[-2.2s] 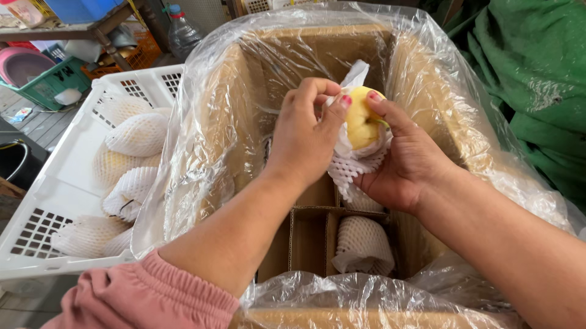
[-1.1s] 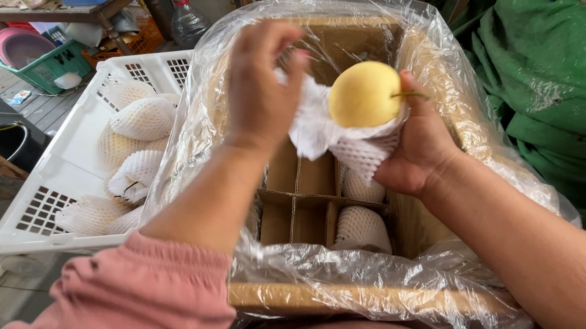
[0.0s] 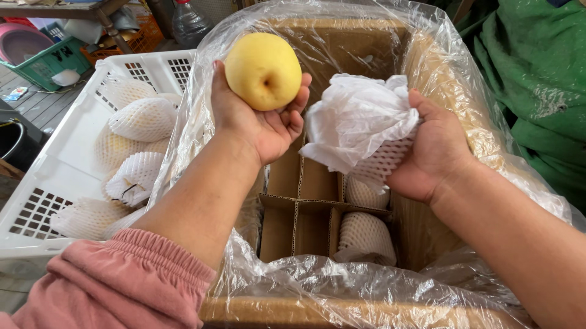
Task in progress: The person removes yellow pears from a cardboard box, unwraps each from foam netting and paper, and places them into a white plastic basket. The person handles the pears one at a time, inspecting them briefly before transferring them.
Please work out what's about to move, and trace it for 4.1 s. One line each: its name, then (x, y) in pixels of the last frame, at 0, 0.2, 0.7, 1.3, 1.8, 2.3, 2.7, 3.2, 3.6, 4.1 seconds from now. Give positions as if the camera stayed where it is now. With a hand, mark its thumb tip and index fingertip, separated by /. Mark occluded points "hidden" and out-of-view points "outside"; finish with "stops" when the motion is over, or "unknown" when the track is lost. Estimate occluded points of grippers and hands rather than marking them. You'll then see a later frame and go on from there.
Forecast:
yellow pear: (263, 71) (263, 63) (317, 88) (351, 92) (379, 84) (421, 47) (384, 94) (358, 88) (375, 86) (334, 68)
white foam net and tissue wrapper: (362, 126) (364, 124) (381, 123) (385, 129) (348, 125) (325, 91) (296, 129) (372, 83) (378, 93) (334, 71)
left hand: (215, 65)/(291, 68) (215, 54)/(297, 59) (294, 70)/(324, 39) (369, 130)/(362, 45) (302, 51)/(286, 20) (355, 91)/(379, 121) (303, 56)/(324, 80) (376, 78)/(360, 92) (314, 41)/(353, 69) (372, 99)/(295, 15)
right hand: (410, 93)/(361, 97) (415, 84)/(364, 90) (447, 56)/(363, 70) (389, 84)/(350, 83) (402, 70)/(380, 84) (514, 26)/(369, 25) (450, 64)/(361, 80) (365, 112)/(364, 76) (365, 116)/(400, 24) (420, 51)/(332, 92)

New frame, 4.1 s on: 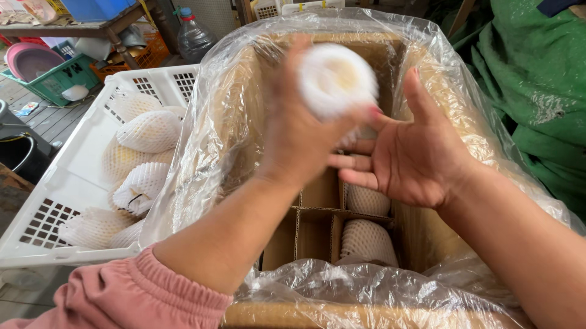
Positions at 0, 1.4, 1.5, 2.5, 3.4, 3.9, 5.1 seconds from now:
yellow pear: (336, 84) (364, 148) (361, 147) (151, 143) (166, 135) stops
white foam net and tissue wrapper: (336, 87) (364, 148) (361, 147) (151, 143) (166, 135) stops
yellow pear: (367, 243) (367, 243) (367, 243) (367, 243) (367, 243) (367, 243) (326, 233)
white foam net and tissue wrapper: (367, 243) (367, 243) (367, 243) (367, 243) (367, 243) (367, 243) (326, 233)
cardboard divider grid: (319, 209) (319, 209) (319, 209) (319, 209) (319, 209) (306, 217) (314, 212)
left hand: (373, 113)/(300, 36) (352, 100)/(342, 110) (348, 93)/(339, 111) (114, 125)/(119, 145) (336, 185)/(341, 185) (338, 221)/(332, 210) (321, 186)/(321, 182)
right hand: (417, 69)/(335, 106) (378, 106)/(352, 111) (378, 110)/(349, 113) (314, 274)/(306, 246) (331, 240)/(327, 235) (360, 210)/(360, 202) (354, 249)/(334, 237)

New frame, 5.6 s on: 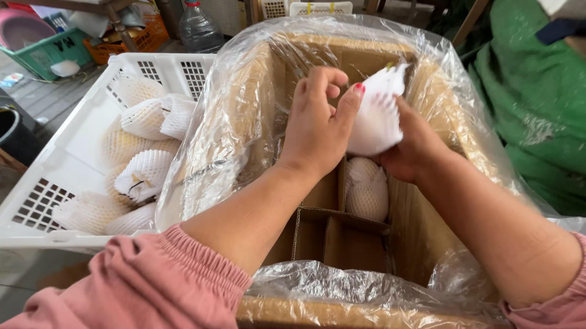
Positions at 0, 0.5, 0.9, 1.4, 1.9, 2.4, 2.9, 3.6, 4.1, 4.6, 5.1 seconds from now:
yellow pear: (374, 114) (369, 104) (367, 111) (358, 114) (365, 127) (358, 133) (357, 129) (389, 96) (394, 97) (338, 91) (377, 105)
white foam net and tissue wrapper: (374, 114) (369, 104) (365, 111) (358, 115) (365, 129) (358, 138) (357, 135) (368, 125) (389, 116) (375, 109) (386, 135)
left hand: (357, 94)/(344, 87) (345, 107)/(332, 97) (331, 107)/(338, 98) (326, 93)/(334, 102) (340, 100)/(350, 102) (340, 114)/(339, 108) (349, 98)/(349, 96) (307, 153)/(310, 146) (344, 98)/(334, 99) (343, 88)/(331, 87) (381, 126)/(356, 64)
right hand: (380, 99)/(354, 101) (397, 82)/(377, 83) (379, 98)/(362, 95) (350, 130)/(348, 99) (366, 101)/(340, 118) (350, 131)/(348, 114) (347, 142)/(342, 123) (417, 77)/(360, 92) (397, 81)/(375, 87) (362, 133)/(363, 110) (376, 102)/(354, 108)

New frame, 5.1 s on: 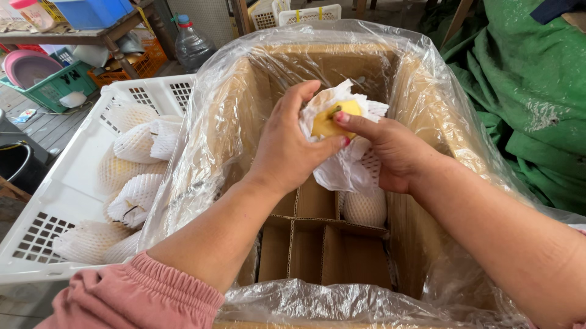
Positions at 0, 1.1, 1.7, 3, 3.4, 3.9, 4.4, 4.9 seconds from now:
yellow pear: (335, 122) (360, 100) (303, 103) (246, 97) (258, 91) (296, 111) (305, 130) (306, 129)
white foam net and tissue wrapper: (348, 151) (346, 146) (343, 140) (364, 118) (352, 121) (362, 118) (356, 129) (354, 133)
left hand: (349, 139)/(316, 80) (292, 95)/(290, 71) (295, 88)/(285, 79) (210, 99)/(262, 91) (218, 74)/(277, 80) (267, 72)/(310, 94) (296, 96)/(319, 112) (297, 95)/(323, 112)
right hand: (340, 117)/(324, 122) (387, 81)/(340, 108) (367, 99)/(339, 114) (384, 106)/(366, 108) (368, 118)/(358, 114) (367, 121)/(368, 122) (344, 119)/(328, 123) (343, 119)/(326, 118)

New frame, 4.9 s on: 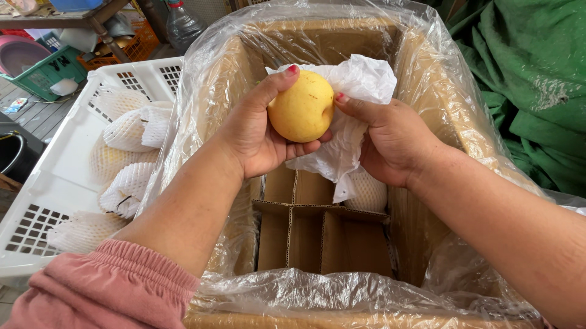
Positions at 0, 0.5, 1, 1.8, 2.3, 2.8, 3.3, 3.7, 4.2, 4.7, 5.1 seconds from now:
yellow pear: (301, 106) (302, 107) (300, 102) (346, 95) (420, 38) (361, 110) (352, 108) (353, 88) (130, 100) (17, 72) hidden
white foam net and tissue wrapper: (353, 110) (354, 109) (351, 112) (374, 85) (334, 77) (308, 132) (358, 115) (354, 94) (130, 100) (17, 72) hidden
left hand: (290, 66)/(319, 87) (291, 68)/(318, 86) (286, 66)/(309, 86) (351, 134)/(347, 47) (277, 73)/(312, 87) (315, 85)/(333, 92) (335, 106)/(320, 103) (315, 67)/(285, 57) (96, 70)/(129, 68) outside/(5, 58) (93, 81)/(104, 66)
right hand: (341, 94)/(322, 94) (338, 94)/(320, 98) (362, 86)/(332, 93) (361, 61)/(324, 77) (489, 23)/(396, 36) (405, 97)/(344, 97) (345, 134)/(339, 113) (351, 105)/(369, 50) (166, 156)/(115, 39) (2, 129)/outside (99, 85)/(105, 77)

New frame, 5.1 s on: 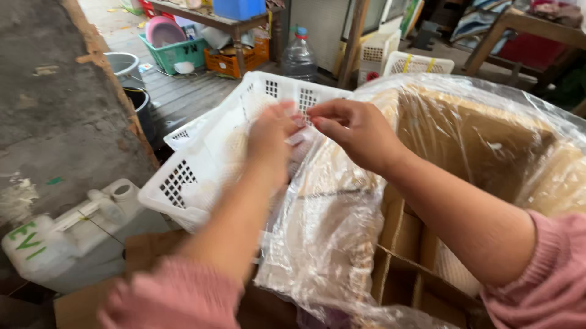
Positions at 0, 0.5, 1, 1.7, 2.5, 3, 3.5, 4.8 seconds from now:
pear in white foam net: (455, 270) (455, 270) (455, 270) (439, 271) (431, 296) (454, 230) (496, 180) (472, 184)
cardboard divider grid: (407, 263) (407, 263) (407, 263) (411, 278) (403, 279) (432, 293) stops
left hand: (290, 111)/(295, 102) (377, 213)/(388, 199) (420, 281)/(420, 269) (429, 284)/(416, 265) (426, 276)/(409, 251) (475, 198)/(451, 156) (505, 217)/(507, 149) (402, 170)/(389, 184)
right hand: (316, 122)/(313, 115) (383, 248)/(379, 234) (425, 266)/(429, 256) (419, 282)/(445, 253) (416, 312)/(414, 280) (437, 225)/(433, 211) (543, 155)/(471, 160) (542, 164)/(460, 172)

